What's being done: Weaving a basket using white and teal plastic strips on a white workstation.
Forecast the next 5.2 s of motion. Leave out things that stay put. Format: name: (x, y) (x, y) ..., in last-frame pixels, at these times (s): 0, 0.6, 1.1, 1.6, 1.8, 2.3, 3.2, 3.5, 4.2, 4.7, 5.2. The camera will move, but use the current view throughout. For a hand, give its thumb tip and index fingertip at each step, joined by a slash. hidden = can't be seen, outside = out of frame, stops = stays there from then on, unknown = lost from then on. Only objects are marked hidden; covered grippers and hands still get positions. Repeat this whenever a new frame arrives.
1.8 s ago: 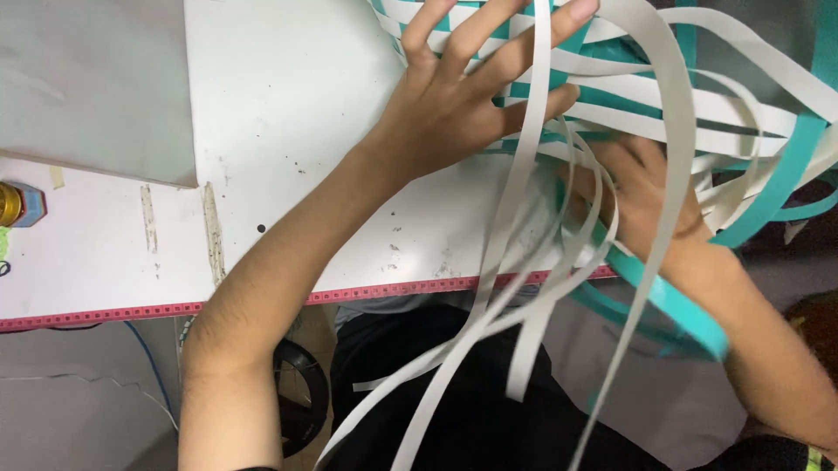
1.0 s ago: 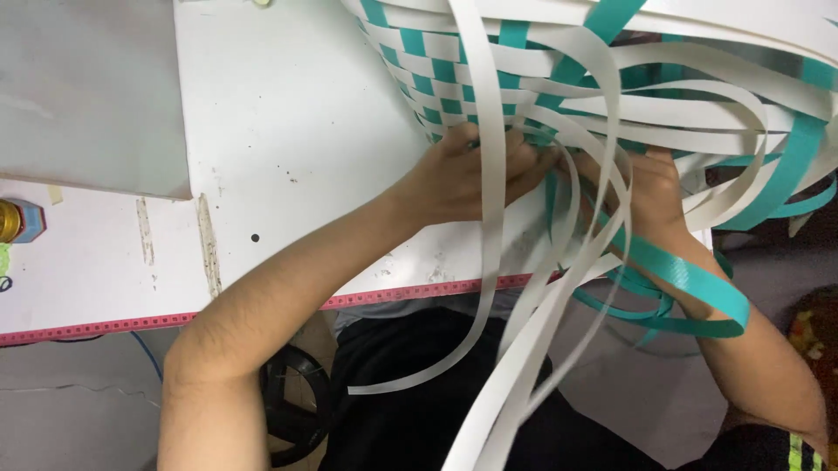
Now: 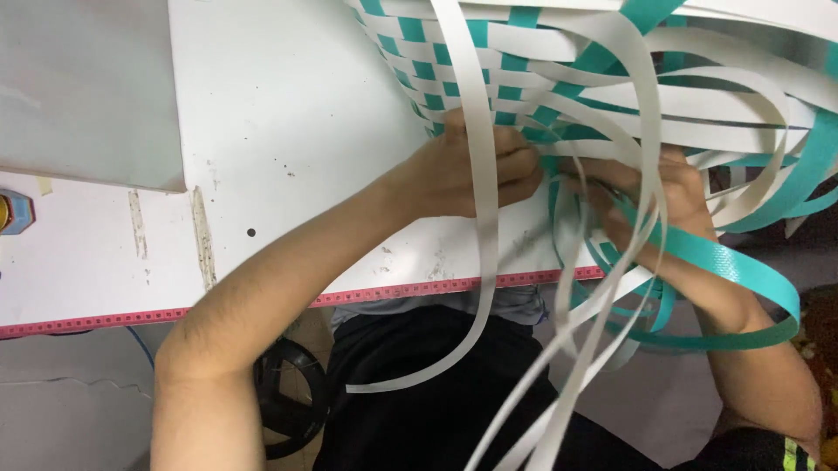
left hand: (518, 151)/(526, 171) (521, 267)/(494, 239) (436, 304)/(409, 297) (526, 169)/(528, 169) (520, 162)/(537, 146) (527, 149)/(534, 148) (514, 160)/(542, 152) (504, 161)/(538, 153) (472, 153)/(478, 153) (470, 155)/(512, 149) (514, 143)/(510, 165)
right hand: (584, 188)/(567, 168) (595, 151)/(581, 151) (594, 180)/(583, 156) (578, 170)/(565, 156) (560, 152)/(548, 143) (583, 139)/(567, 133) (562, 139)/(551, 158) (556, 131)/(543, 156) (561, 152)/(561, 149) (566, 146)/(568, 171) (557, 150)/(555, 161)

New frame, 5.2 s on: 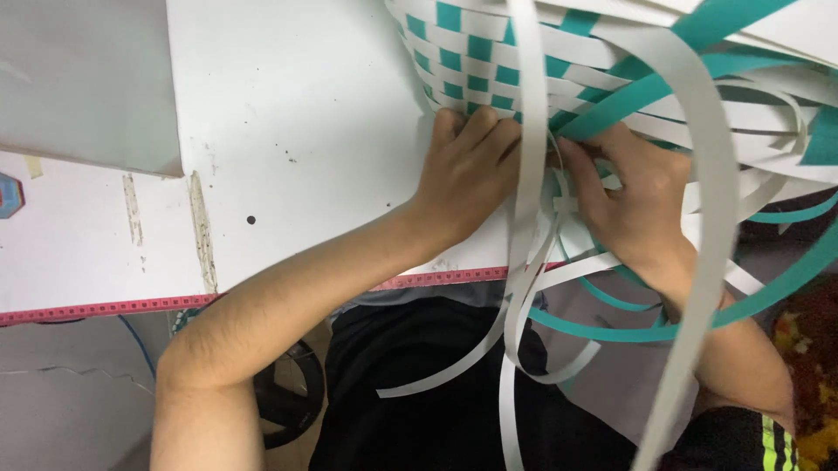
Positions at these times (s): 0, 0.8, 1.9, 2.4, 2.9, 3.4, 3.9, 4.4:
left hand: (523, 131)/(519, 153) (517, 139)/(533, 156) (511, 142)/(533, 148) (527, 209)/(526, 211) (436, 207)/(423, 213) (512, 145)/(530, 152) (505, 150)/(513, 146) (511, 136)/(553, 127)
right hand: (568, 138)/(566, 150) (574, 137)/(575, 169) (581, 161)/(574, 141) (591, 151)/(606, 161) (595, 143)/(592, 139) (572, 136)/(567, 143) (559, 149)/(577, 151) (571, 145)/(563, 143)

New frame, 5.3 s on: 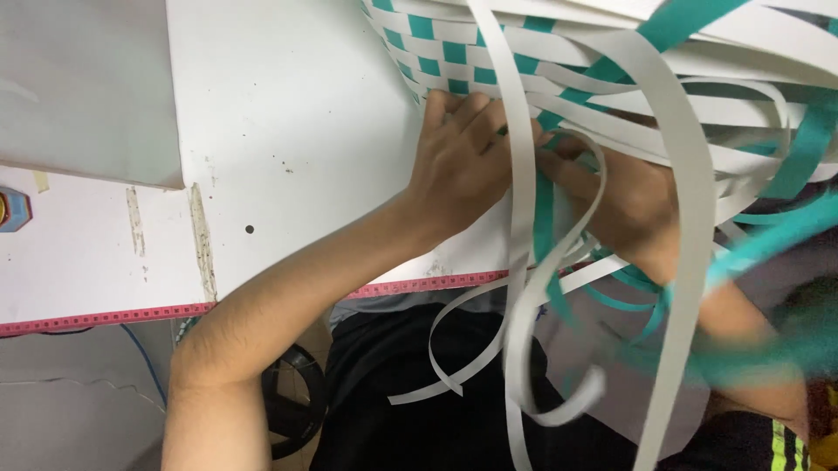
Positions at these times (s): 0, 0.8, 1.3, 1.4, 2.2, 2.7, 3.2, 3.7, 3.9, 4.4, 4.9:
left hand: (527, 121)/(528, 132) (528, 126)/(531, 151) (520, 119)/(534, 134) (511, 118)/(528, 138) (559, 132)/(533, 131) (535, 129)/(545, 131) (539, 125)/(572, 115) (544, 127)/(565, 124) (543, 122)/(562, 124) (523, 139)/(544, 165) (511, 193)/(540, 240)
right hand: (540, 148)/(548, 183) (565, 170)/(586, 147) (650, 221)/(645, 201) (669, 202)/(622, 214) (573, 174)/(593, 137) (565, 149)/(568, 148) (575, 147)/(571, 155) (574, 145)/(580, 163) (567, 146)/(577, 153) (590, 143)/(584, 159) (598, 131)/(606, 181)

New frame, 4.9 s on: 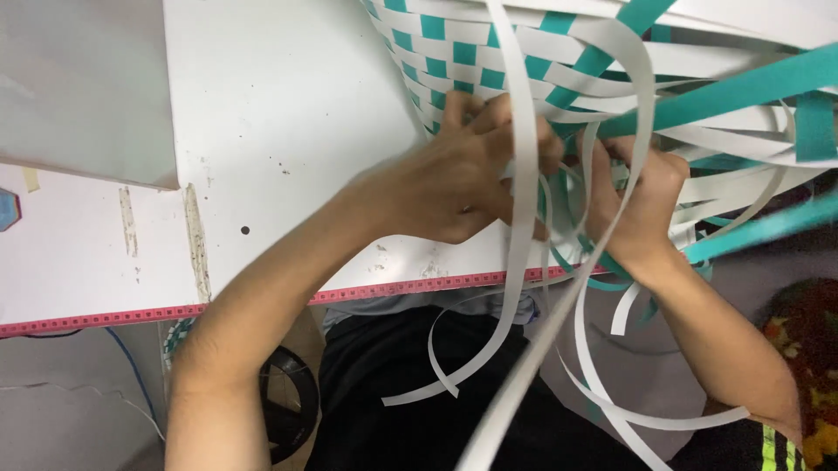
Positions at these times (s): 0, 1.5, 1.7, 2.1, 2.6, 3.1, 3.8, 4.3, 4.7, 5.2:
white and teal woven basket: (605, 79) (609, 75) (606, 78) (606, 85) (641, 80) (639, 75) (630, 71) (629, 71) (633, 76) (636, 81)
left hand: (510, 192)/(538, 237) (558, 135)/(585, 122) (565, 149)/(573, 143) (573, 124)/(555, 125) (574, 118)/(555, 131) (562, 91)/(601, 85) (539, 84)/(577, 98) (577, 105)/(548, 124) (573, 102)/(530, 143) (597, 94)/(554, 143)
right hand: (593, 134)/(600, 182) (579, 165)/(558, 178) (561, 156)/(553, 192) (685, 240)/(664, 239) (584, 167)/(612, 161) (579, 136)/(577, 133) (590, 130)/(615, 131) (611, 103)/(646, 139) (592, 131)/(631, 165) (629, 138)/(617, 177)

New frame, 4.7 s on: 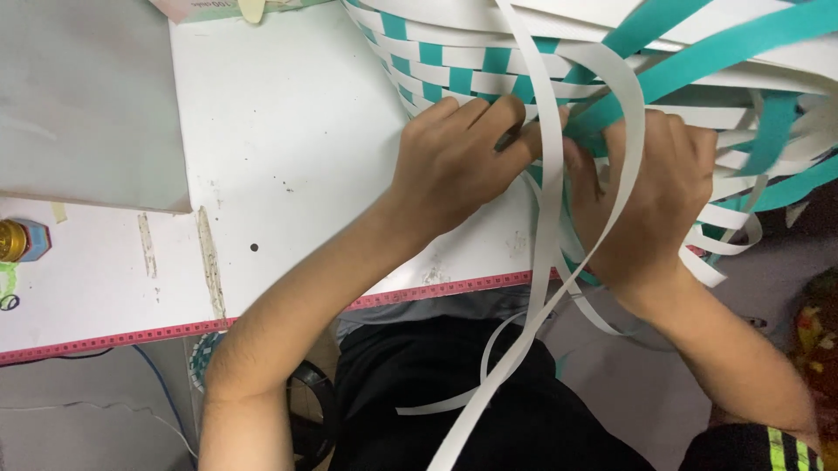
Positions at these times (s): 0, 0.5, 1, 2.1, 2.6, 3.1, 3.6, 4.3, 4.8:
left hand: (540, 108)/(503, 150) (562, 98)/(527, 148) (528, 135)/(553, 141) (578, 144)/(562, 159) (544, 96)/(521, 133) (493, 98)/(533, 123) (551, 86)/(541, 104) (491, 96)/(538, 118) (491, 111)/(553, 109)
right hand: (563, 134)/(607, 163) (602, 137)/(594, 176) (575, 138)/(569, 152) (565, 151)/(588, 193) (626, 145)/(630, 145) (616, 345)/(593, 309) (605, 152)/(610, 134) (565, 122)/(585, 174) (582, 126)/(580, 173)

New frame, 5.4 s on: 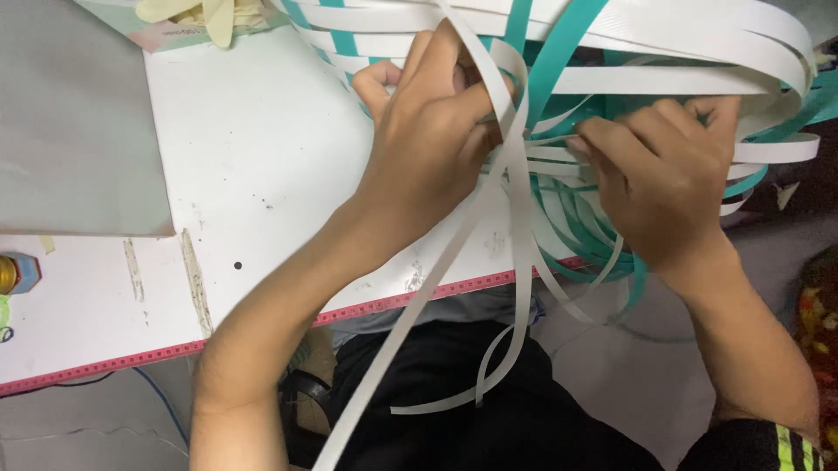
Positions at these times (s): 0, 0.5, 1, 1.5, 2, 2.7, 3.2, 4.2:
white and teal woven basket: (570, 81) (568, 91) (561, 87) (562, 85) (562, 84) (563, 80) (537, 81) (531, 67)
left hand: (440, 125)/(498, 124) (451, 109)/(501, 126) (476, 111)/(490, 132) (469, 105)/(494, 137) (467, 111)/(506, 122) (459, 71)/(496, 98) (482, 103)/(485, 106) (495, 104)/(486, 126)
right hand: (568, 126)/(587, 138) (522, 145)/(533, 155) (526, 135)/(528, 142) (534, 122)/(549, 128) (531, 123)/(530, 147) (534, 119)/(544, 141) (537, 111)/(532, 118) (538, 107)/(542, 131)

